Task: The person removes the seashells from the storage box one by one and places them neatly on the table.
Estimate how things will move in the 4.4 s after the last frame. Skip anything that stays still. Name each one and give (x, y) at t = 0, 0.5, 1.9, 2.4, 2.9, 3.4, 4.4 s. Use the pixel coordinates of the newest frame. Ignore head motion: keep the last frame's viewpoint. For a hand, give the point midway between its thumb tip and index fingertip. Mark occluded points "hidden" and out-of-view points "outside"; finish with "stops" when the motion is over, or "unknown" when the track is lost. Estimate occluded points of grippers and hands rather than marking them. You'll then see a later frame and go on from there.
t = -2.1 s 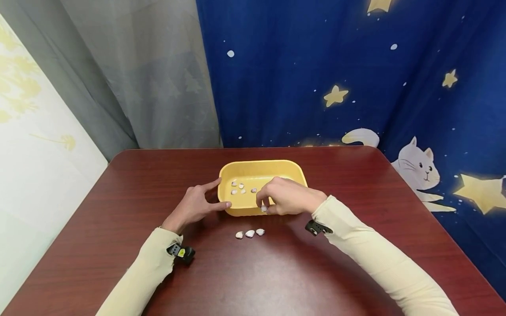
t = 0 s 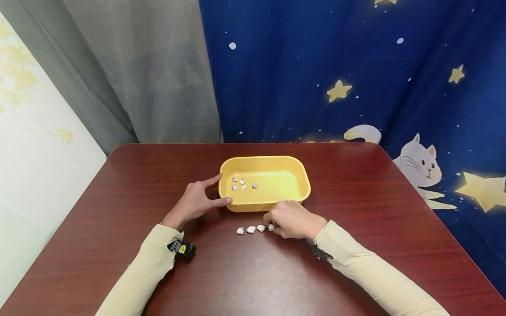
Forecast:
right hand: (270, 229) (270, 231) (267, 229) (261, 218) (254, 196) (255, 177) (253, 188)

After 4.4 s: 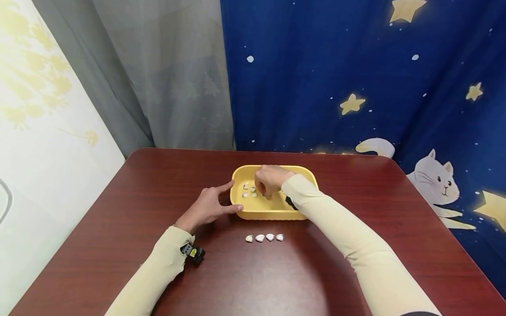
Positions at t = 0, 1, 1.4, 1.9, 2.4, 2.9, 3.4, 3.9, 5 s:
small purplish seashell: (263, 194) (267, 186) (270, 186) (274, 191) (283, 200) (289, 218) (292, 235) stops
right hand: (264, 196) (265, 187) (268, 187) (272, 191) (277, 203) (283, 221) (288, 239) (289, 242) (286, 237)

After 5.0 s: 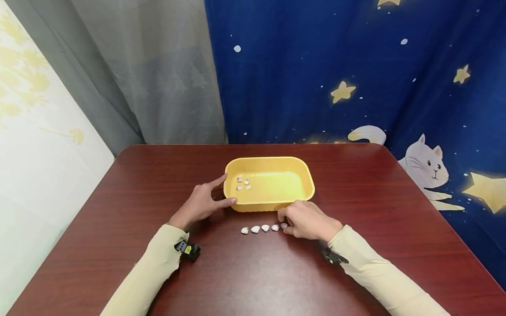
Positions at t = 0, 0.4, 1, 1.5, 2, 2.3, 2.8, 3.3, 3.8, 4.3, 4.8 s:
small white seashell: (247, 182) (247, 182) (247, 182) (247, 182) (247, 182) (247, 182) (246, 182) (247, 181) (251, 175) (257, 177) (263, 186)
right hand: (280, 229) (283, 228) (273, 215) (260, 192) (250, 185) (244, 182) (240, 183) (243, 182) (247, 176) (254, 178) (260, 187)

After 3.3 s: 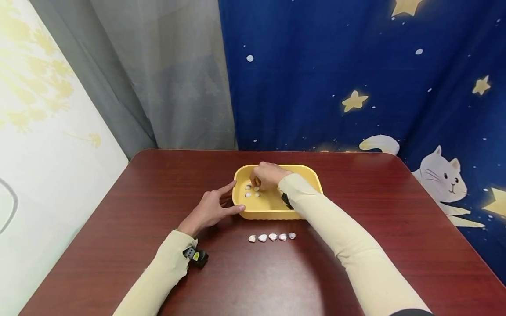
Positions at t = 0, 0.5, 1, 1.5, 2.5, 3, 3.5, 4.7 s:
small white seashell: (256, 189) (261, 183) (267, 185) (273, 195) (268, 235) (260, 252) (257, 250) (256, 251)
right hand: (253, 189) (256, 183) (264, 186) (270, 196) (267, 237) (258, 253) (254, 253) (265, 233)

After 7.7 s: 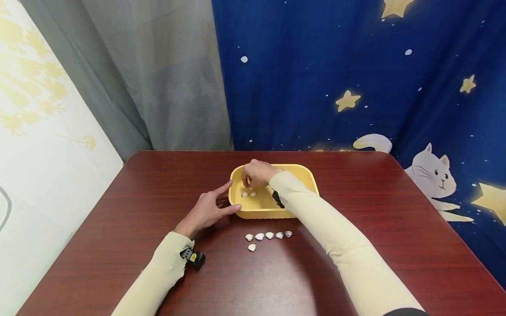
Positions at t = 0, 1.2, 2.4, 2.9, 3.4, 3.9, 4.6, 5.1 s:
small seashell with brownish markings: (249, 183) (263, 212) (263, 245) stops
right hand: (245, 187) (257, 212) (259, 245) (257, 244) (259, 233) (259, 218) (251, 193) (246, 192)

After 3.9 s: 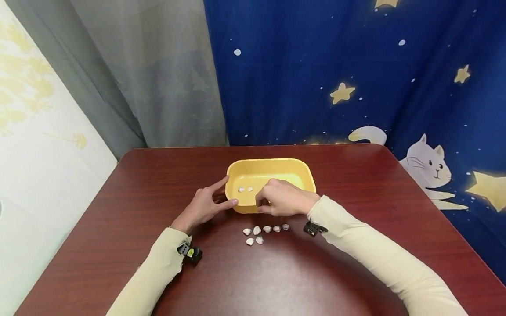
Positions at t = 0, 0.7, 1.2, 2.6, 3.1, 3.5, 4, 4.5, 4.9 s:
small cream seashell: (250, 189) (250, 189) (250, 189) (250, 185) (255, 180) (262, 187) (271, 208) (271, 232) (271, 240)
right hand: (256, 212) (248, 188) (242, 188) (246, 187) (250, 181) (257, 188) (266, 209) (268, 230) (271, 240)

